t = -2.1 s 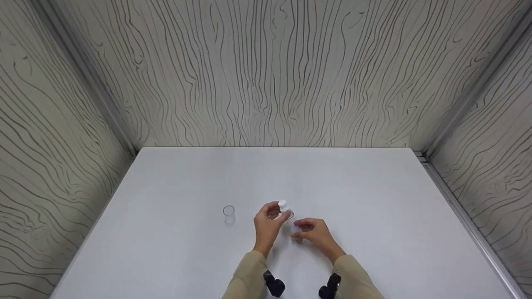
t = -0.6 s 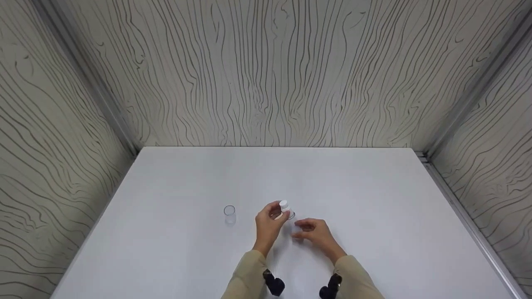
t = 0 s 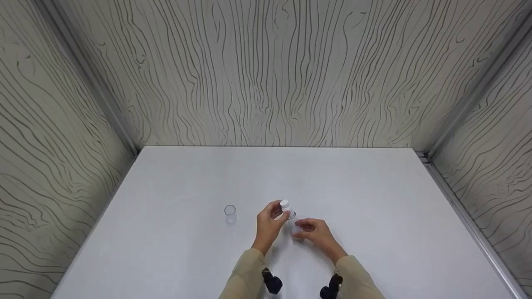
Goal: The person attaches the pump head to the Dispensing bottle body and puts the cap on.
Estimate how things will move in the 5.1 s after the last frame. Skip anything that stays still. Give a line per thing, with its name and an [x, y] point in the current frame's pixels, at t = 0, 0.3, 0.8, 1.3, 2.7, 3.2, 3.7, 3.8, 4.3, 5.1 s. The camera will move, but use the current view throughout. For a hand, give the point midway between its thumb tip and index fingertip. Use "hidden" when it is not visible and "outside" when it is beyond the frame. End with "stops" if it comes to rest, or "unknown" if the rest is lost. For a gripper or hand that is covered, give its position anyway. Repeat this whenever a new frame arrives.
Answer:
left hand: [293, 213] [292, 214] [292, 213] [287, 213] [257, 208] [247, 208] [241, 211] [241, 212] [239, 215] [239, 217]

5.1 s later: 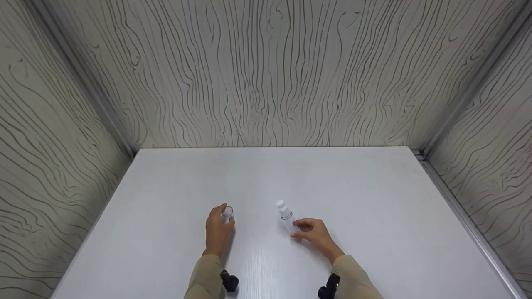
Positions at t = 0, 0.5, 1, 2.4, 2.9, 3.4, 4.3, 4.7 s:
clear plastic cap: [228, 215] [228, 215] [228, 214] [236, 208] [241, 206] [247, 204] [257, 202] [261, 201]
left hand: [236, 218] [237, 217] [237, 217] [244, 212] [248, 210] [253, 207] [261, 205] [265, 204]

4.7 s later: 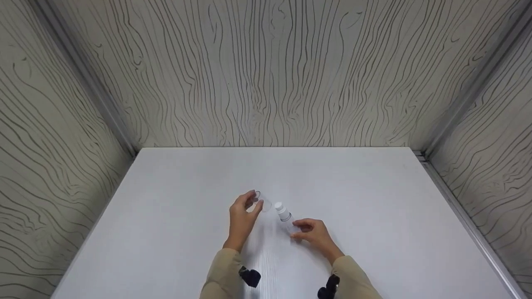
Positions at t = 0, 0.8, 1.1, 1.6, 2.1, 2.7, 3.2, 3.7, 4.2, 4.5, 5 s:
clear plastic cap: [262, 200] [266, 200] [269, 200] [271, 201] [272, 202] [276, 207] stops
left hand: [266, 204] [269, 202] [271, 202] [273, 203] [275, 205] [278, 209] [279, 210] stops

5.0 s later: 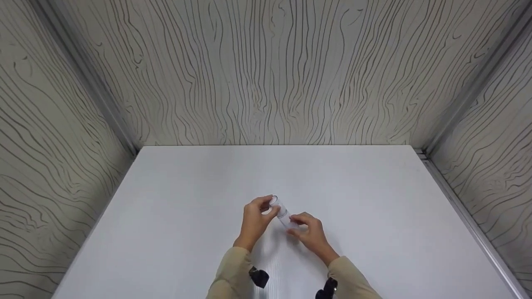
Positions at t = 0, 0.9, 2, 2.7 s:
left hand: [283, 209] [286, 209] [276, 218] [272, 224]

